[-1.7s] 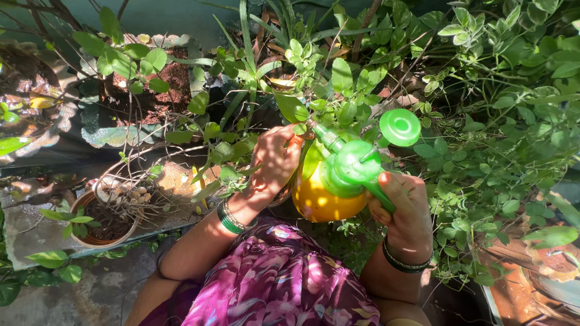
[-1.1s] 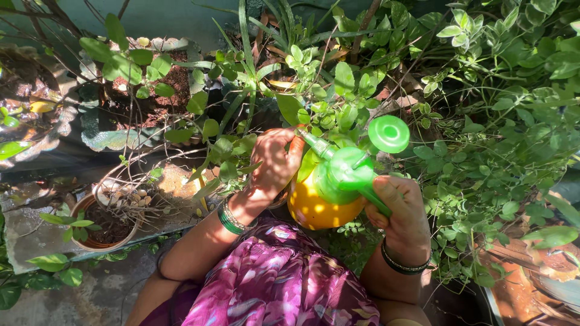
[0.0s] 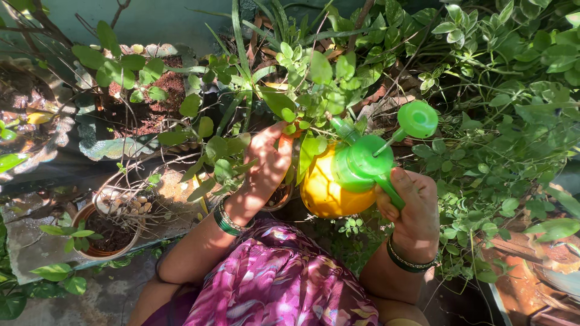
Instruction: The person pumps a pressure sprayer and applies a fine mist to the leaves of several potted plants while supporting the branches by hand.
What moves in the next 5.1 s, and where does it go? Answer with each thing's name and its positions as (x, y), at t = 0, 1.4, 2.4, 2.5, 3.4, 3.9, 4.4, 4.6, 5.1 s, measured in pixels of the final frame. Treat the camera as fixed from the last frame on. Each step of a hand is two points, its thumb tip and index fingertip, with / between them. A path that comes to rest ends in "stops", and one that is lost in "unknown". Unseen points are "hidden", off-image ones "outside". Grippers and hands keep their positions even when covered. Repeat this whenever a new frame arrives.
yellow and green pressure sprayer: (347, 173) (359, 178) (374, 183) (376, 181) (338, 148) (346, 144) (352, 137) (356, 134) (362, 127)
left hand: (288, 138)/(291, 127) (335, 155)/(338, 99) (311, 137)/(323, 133) (316, 136)/(314, 125) (310, 113)/(314, 105) (298, 121)/(306, 107) (297, 116)/(291, 103) (291, 121)/(285, 108) (279, 107)/(274, 98)
right hand: (402, 169)/(381, 188) (417, 180)/(391, 198) (449, 178)/(424, 207) (452, 176)/(428, 203) (379, 117)/(377, 144) (391, 108)/(387, 127) (394, 95)/(394, 127) (402, 87)/(399, 123) (410, 85)/(409, 119)

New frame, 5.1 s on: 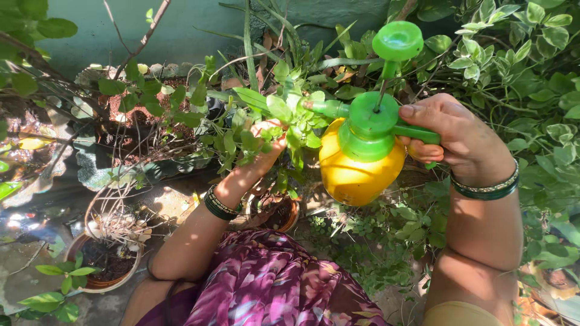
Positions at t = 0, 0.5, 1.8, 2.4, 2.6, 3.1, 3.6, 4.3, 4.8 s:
yellow and green pressure sprayer: (364, 148) (368, 150) (375, 148) (367, 154) (365, 153) (365, 162) (372, 159) (373, 160) (363, 163)
left hand: (282, 132)/(278, 124) (282, 136)/(281, 133) (295, 142)/(289, 132) (298, 144)/(295, 130) (297, 145)/(296, 132) (295, 149)/(300, 132) (277, 138)/(290, 124) (270, 130)/(277, 121) (287, 146)/(288, 134)
right hand: (407, 109)/(407, 140) (409, 113)/(412, 139) (416, 111)/(415, 139) (404, 123)/(404, 152) (405, 123)/(404, 146) (400, 127)/(404, 152) (412, 130)/(411, 152) (411, 134)/(407, 152) (400, 137)/(400, 154)

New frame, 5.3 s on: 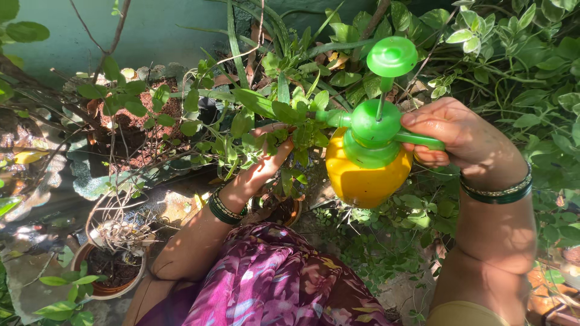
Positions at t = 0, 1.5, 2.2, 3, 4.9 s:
yellow and green pressure sprayer: (370, 154) (368, 161) (290, 197) (266, 209) (246, 183)
left hand: (250, 122)/(264, 116) (312, 153)/(285, 113) (232, 200)/(231, 191) (46, 293)/(1, 282) outside
right hand: (407, 124)/(413, 146) (405, 132)/(406, 155) (315, 162)/(317, 183) (292, 180)/(298, 195) (261, 154)/(238, 169)

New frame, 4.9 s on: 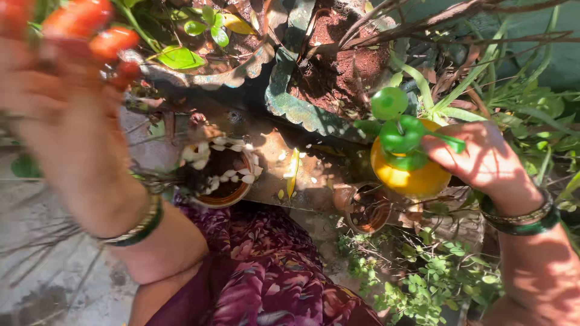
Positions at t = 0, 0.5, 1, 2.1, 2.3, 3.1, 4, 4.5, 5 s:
yellow and green pressure sprayer: (408, 154) (454, 145) (430, 83) (425, 85) (422, 87) (431, 92) (417, 93) (427, 91) (435, 92)
right hand: (443, 139)/(423, 139) (475, 148)/(476, 134) (405, 123)/(422, 117) (374, 113)/(394, 123) (373, 111)/(392, 120) (384, 115)/(393, 116) (368, 113)/(381, 130) (380, 103)/(389, 123) (372, 107)/(386, 124)

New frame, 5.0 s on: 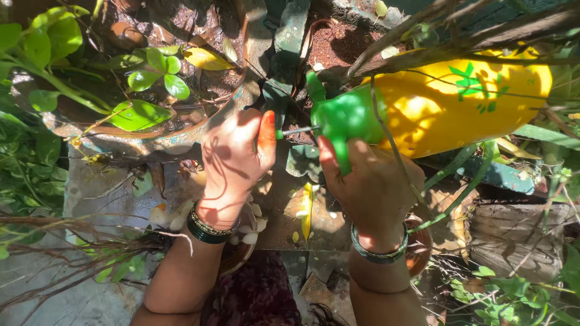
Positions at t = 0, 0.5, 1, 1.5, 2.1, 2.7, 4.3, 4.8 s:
yellow and green pressure sprayer: (421, 104) (426, 126) (420, 134) (362, 159) (294, 163) (276, 161) (246, 212) (223, 229)
left hand: (268, 116)/(258, 127) (146, 105)/(122, 76) (114, 91)/(114, 87) (157, 101)/(122, 69) (182, 110)/(140, 74) (179, 99)/(152, 78) (208, 93)/(188, 68) (139, 82)/(151, 87)
right hand: (320, 141)/(347, 161) (345, 142)/(369, 170) (328, 145)/(356, 174) (288, 178)/(325, 214) (196, 176)/(231, 219) (157, 178)/(204, 215) (300, 136)/(299, 158) (250, 197)/(253, 188)

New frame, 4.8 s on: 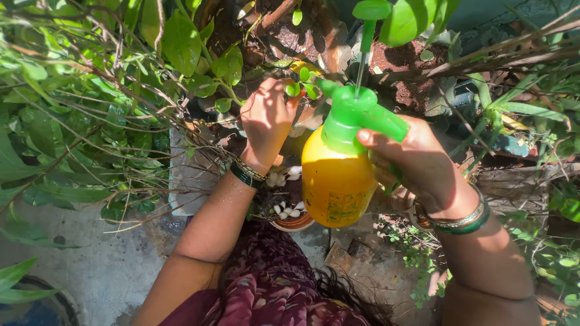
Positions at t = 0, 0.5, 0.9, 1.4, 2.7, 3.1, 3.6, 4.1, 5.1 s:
yellow and green pressure sprayer: (342, 158) (328, 156) (316, 157) (314, 163) (319, 169) (322, 175) (318, 175) (314, 169) (317, 171)
left hand: (259, 90)/(271, 91) (296, 95)/(294, 84) (292, 95)/(290, 82) (289, 98)/(285, 87) (291, 103)/(289, 96) (293, 104)/(288, 97) (290, 105)/(282, 95) (286, 102)/(283, 96) (283, 97)/(282, 84)
right hand: (362, 133)/(357, 134) (352, 146)/(342, 146) (345, 140)/(336, 142) (350, 140)/(341, 149) (336, 142)/(338, 155) (341, 142)/(341, 145) (337, 139)/(337, 140) (335, 137)/(342, 140) (338, 138)/(344, 138)

